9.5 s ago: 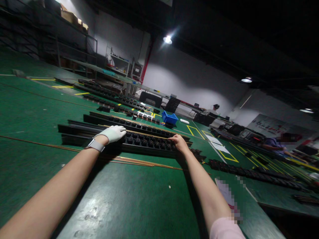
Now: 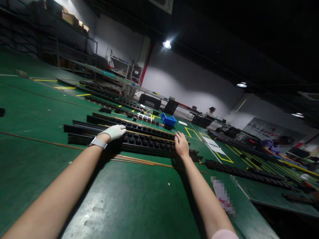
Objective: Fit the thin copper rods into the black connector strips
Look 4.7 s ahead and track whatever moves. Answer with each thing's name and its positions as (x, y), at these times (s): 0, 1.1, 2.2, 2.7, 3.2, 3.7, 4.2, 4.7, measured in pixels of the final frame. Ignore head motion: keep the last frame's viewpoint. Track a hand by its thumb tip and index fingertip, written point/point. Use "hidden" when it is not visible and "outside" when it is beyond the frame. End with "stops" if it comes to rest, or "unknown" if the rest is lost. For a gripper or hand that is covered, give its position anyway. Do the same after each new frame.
thin copper rod: (132, 159) (131, 159) (137, 133) stops
left hand: (126, 130)/(127, 129) (135, 129)/(137, 128) (116, 118)/(117, 116) (102, 119)/(102, 115) (108, 124)/(106, 120) (109, 125)/(109, 122) (121, 134)/(124, 133) (120, 133)/(123, 133)
right hand: (175, 138)/(173, 135) (164, 159)/(164, 160) (168, 140)/(165, 138) (166, 142)/(164, 140) stops

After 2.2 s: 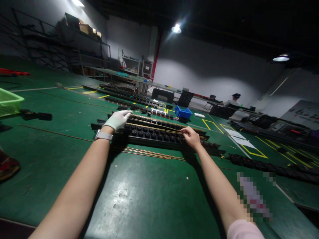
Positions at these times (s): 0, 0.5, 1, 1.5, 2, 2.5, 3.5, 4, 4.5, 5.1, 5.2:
left hand: (131, 114)/(132, 113) (120, 116)/(119, 112) (125, 120)/(123, 117) (126, 122)/(126, 119) (137, 129)/(139, 128) stops
right hand: (184, 134)/(180, 132) (182, 135)/(179, 134) (181, 135)/(179, 134) (181, 135)/(178, 134) (180, 135)/(178, 134) (183, 136)/(178, 134) (180, 134)/(178, 135) (191, 134)/(185, 131) (205, 140)/(200, 138) (200, 139)/(198, 140) (200, 139)/(198, 141)

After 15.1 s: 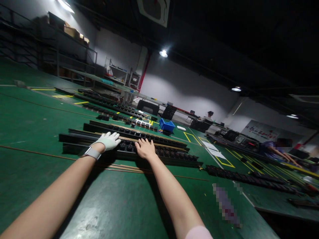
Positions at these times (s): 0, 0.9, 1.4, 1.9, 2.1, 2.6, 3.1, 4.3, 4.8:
left hand: (117, 141)/(120, 140) (117, 141)/(119, 139) (109, 137)/(109, 132) (116, 139)/(117, 136) (121, 139)/(119, 132) (122, 141)/(123, 136) unknown

